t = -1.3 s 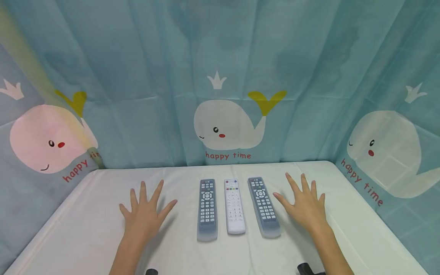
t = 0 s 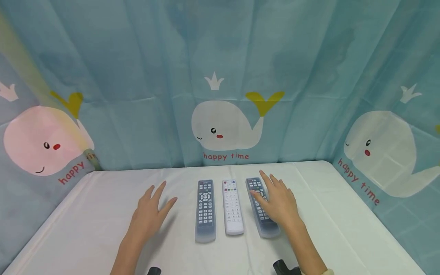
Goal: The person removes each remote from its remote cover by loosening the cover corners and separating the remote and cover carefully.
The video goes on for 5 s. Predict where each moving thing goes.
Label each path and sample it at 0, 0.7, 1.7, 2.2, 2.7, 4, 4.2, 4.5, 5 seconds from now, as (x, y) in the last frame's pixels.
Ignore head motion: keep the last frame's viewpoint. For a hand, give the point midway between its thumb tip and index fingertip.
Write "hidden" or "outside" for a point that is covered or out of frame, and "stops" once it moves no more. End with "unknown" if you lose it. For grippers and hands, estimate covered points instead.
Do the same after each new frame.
left hand: (164, 192) (173, 188) (181, 186) (181, 189) (184, 193) (193, 204) stops
right hand: (254, 183) (238, 181) (220, 183) (216, 186) (209, 194) (204, 210) stops

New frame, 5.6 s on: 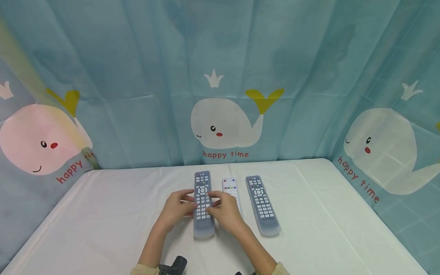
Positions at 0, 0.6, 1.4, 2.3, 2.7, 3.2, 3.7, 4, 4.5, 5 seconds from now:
black remote control: (203, 204) (203, 200) (204, 197) (204, 194) (204, 192) (205, 188) (204, 184) (205, 183) (204, 184) (203, 188)
translucent silicone remote cover: (203, 205) (203, 201) (204, 199) (204, 195) (204, 194) (205, 189) (204, 185) (204, 184) (204, 184) (203, 189)
left hand: (190, 200) (191, 196) (190, 194) (189, 185) (189, 183) (189, 179) (189, 177) (190, 179) (192, 182) (192, 185)
right hand: (203, 204) (206, 198) (206, 194) (205, 188) (206, 185) (209, 180) (210, 178) (210, 178) (209, 179) (205, 184)

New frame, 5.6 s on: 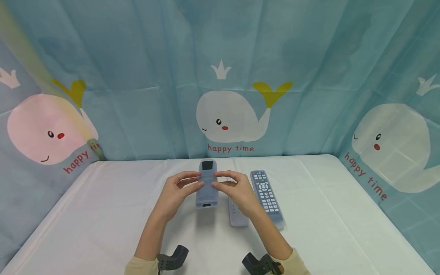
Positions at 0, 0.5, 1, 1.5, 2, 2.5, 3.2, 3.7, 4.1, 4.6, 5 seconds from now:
left hand: (197, 180) (195, 178) (193, 178) (194, 178) (194, 178) (194, 178) (194, 179) (193, 176) (193, 173) stops
right hand: (208, 181) (209, 179) (209, 178) (208, 173) (209, 173) (209, 172) (209, 173) (208, 169) (208, 166) stops

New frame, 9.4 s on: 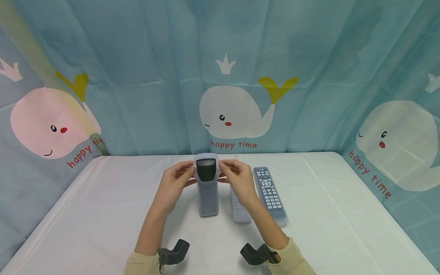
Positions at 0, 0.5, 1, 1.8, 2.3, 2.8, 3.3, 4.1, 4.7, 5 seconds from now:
left hand: (190, 167) (190, 172) (189, 172) (190, 178) (195, 181) (196, 185) (195, 188) (194, 194) stops
right hand: (214, 164) (213, 170) (212, 168) (212, 171) (208, 179) (209, 185) (209, 187) (209, 191) stops

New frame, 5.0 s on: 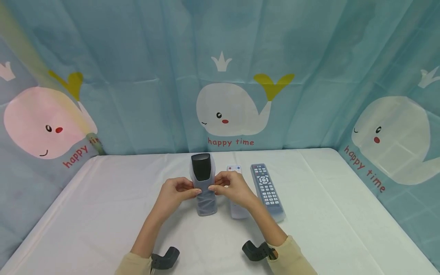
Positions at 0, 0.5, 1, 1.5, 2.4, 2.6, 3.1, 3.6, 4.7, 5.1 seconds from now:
black remote control: (204, 183) (205, 181) (205, 182) (205, 182) (204, 183) (203, 184) (200, 186) (199, 187) (196, 191) (196, 192)
translucent silicone remote cover: (204, 188) (205, 186) (206, 187) (205, 187) (203, 188) (202, 188) (198, 190) (195, 191) (191, 196) (191, 197)
left hand: (193, 192) (193, 188) (194, 186) (195, 183) (195, 181) (193, 181) (191, 183) (190, 184) (189, 187) (190, 188)
right hand: (206, 189) (206, 184) (206, 182) (208, 179) (211, 176) (210, 177) (213, 176) (219, 169) (214, 170) (213, 171)

